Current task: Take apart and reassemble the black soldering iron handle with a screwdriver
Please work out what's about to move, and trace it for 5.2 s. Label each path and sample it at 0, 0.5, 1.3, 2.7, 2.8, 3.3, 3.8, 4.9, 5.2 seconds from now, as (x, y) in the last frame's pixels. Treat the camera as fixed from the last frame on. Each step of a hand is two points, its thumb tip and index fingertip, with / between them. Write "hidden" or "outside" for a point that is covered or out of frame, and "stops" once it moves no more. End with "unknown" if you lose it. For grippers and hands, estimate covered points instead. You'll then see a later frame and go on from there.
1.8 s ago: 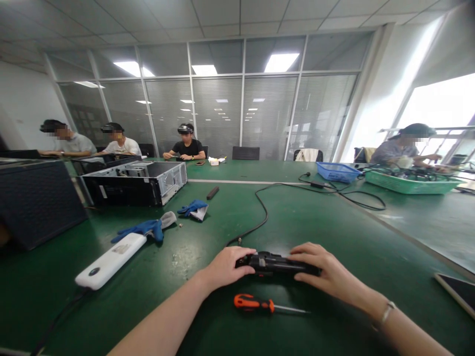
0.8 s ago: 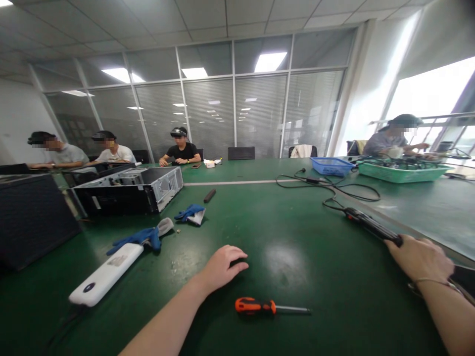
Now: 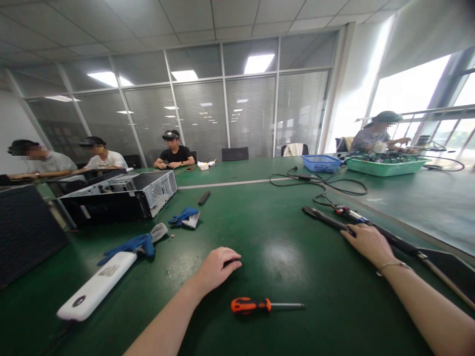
black corded soldering iron body: (380, 233) (380, 233) (378, 230) (261, 252) (263, 254) (258, 252) stops
black handle cover shell: (332, 222) (270, 239) (260, 265) (259, 245) (261, 247) (257, 245) stops
left hand: (241, 263)/(244, 260) (240, 266)/(242, 244) (243, 279)/(242, 259) (243, 260)/(242, 243) (243, 263)/(243, 244) (236, 264)/(239, 241) (234, 256)/(238, 239) (233, 254)/(237, 239) (230, 258)/(237, 240)
right hand: (342, 230)/(346, 227) (291, 245)/(284, 237) (373, 233)/(379, 237) (280, 255)/(271, 239) (280, 255)/(271, 241) (280, 253)/(271, 239) (275, 253)/(266, 240) stops

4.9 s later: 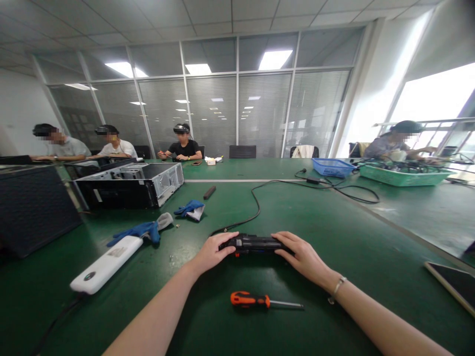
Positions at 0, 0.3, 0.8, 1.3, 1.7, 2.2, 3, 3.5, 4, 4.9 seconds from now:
black corded soldering iron body: (262, 248) (262, 247) (262, 248) (259, 253) (259, 255) (257, 255) (264, 253) (263, 256) stops
black handle cover shell: (259, 241) (259, 241) (259, 242) (256, 247) (256, 248) (251, 247) (261, 248) (259, 251) (255, 251) (251, 254)
orange and black screwdriver: (263, 301) (263, 301) (263, 301) (263, 301) (263, 301) (262, 258) (292, 241) (274, 241) (264, 250) (254, 251)
left hand: (235, 248)/(241, 234) (232, 252)/(240, 235) (233, 250)/(239, 235) (235, 257)/(237, 243) (236, 257)/(238, 244) (237, 259)/(243, 236) (239, 259)/(246, 240) (244, 265)/(251, 244) stops
right hand: (278, 250)/(270, 236) (278, 251)/(269, 236) (276, 252)/(270, 239) (276, 257)/(273, 246) (265, 261)/(265, 243) (258, 254)/(254, 244) (282, 246)/(288, 245) (275, 241)/(278, 226) (265, 256)/(267, 238) (261, 258)/(252, 239)

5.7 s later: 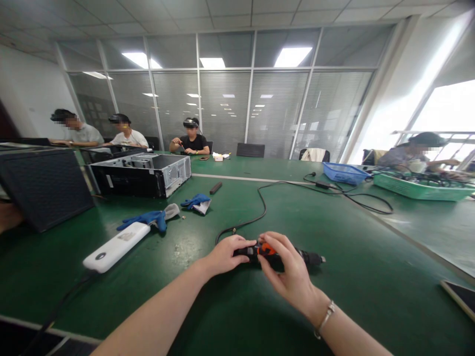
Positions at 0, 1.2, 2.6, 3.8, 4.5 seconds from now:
black corded soldering iron body: (272, 259) (270, 260) (278, 268) stops
black handle cover shell: (255, 251) (266, 253) (269, 257) (264, 259) (264, 259)
orange and black screwdriver: (263, 249) (279, 240) (271, 238) stops
left hand: (250, 263)/(259, 245) (251, 266)/(256, 244) (257, 273)/(264, 252) stops
right hand: (266, 257)/(264, 236) (281, 248)/(300, 223) (274, 246)/(276, 224) stops

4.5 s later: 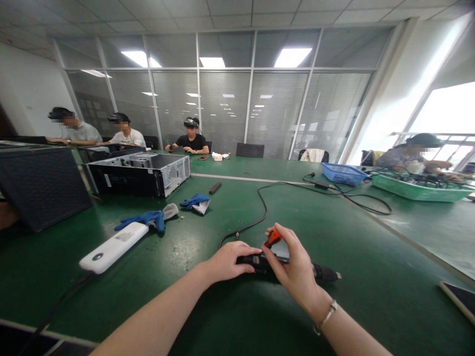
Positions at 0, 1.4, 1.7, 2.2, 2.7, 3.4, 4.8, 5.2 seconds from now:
black corded soldering iron body: (278, 269) (281, 267) (280, 266) (280, 267) (288, 267) stops
black handle cover shell: (263, 260) (277, 260) (272, 259) (270, 260) (287, 261) stops
orange and black screwdriver: (269, 241) (262, 249) (255, 249) (252, 252) (247, 238) stops
left hand: (256, 275)/(263, 253) (250, 267)/(254, 255) (251, 267)/(254, 259) (251, 267)/(253, 260) stops
right hand: (270, 247)/(275, 225) (268, 258)/(271, 241) (261, 259)/(260, 243) (260, 261)/(253, 247) (250, 245)/(243, 223) (252, 245)/(250, 223) (253, 247)/(248, 228) (252, 249)/(247, 230)

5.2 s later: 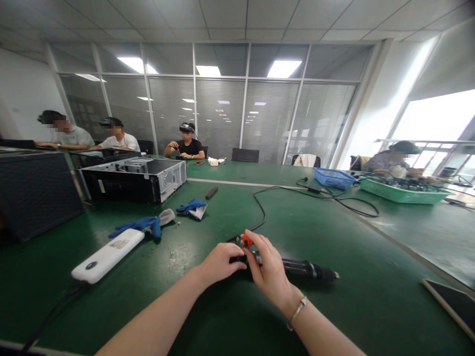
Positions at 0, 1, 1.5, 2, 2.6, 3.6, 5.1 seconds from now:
black handle cover shell: (285, 264) (286, 265) (284, 263) (285, 264) (273, 258) (274, 261) hidden
orange and black screwdriver: (246, 243) (247, 244) (243, 243) (246, 246) (241, 277) (265, 301) (265, 301)
left hand: (248, 268)/(248, 266) (248, 267)/(249, 265) (247, 268)/(247, 267) (248, 269)/(248, 267) (246, 270)/(251, 262) (219, 241)/(233, 226) (219, 258)/(223, 263)
right hand: (250, 252)/(245, 233) (249, 251)/(246, 231) (248, 254)/(243, 234) (250, 254)/(245, 236) (243, 286)/(228, 269) (275, 266)/(270, 256) unknown

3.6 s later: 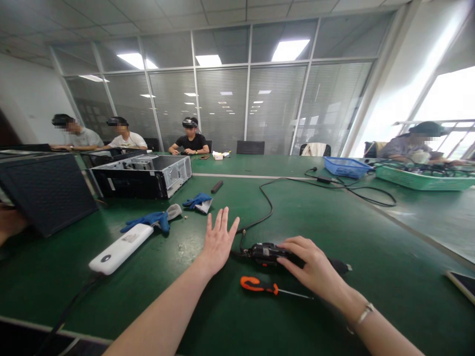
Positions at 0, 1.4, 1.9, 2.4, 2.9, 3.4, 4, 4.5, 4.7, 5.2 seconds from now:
black corded soldering iron body: (288, 260) hidden (401, 242) (406, 249) (406, 249) (406, 249) (406, 249) (406, 249) (369, 240) (333, 232)
black handle cover shell: (281, 252) hidden (397, 232) (360, 227) (354, 229) (292, 238) (269, 267) stops
left hand: (225, 234)/(238, 219) (226, 250)/(230, 255) (224, 246)/(229, 252) (229, 240)/(224, 248) (238, 239)/(223, 243) (233, 235)/(222, 242) (231, 232)/(220, 242) (223, 240)/(226, 247) stops

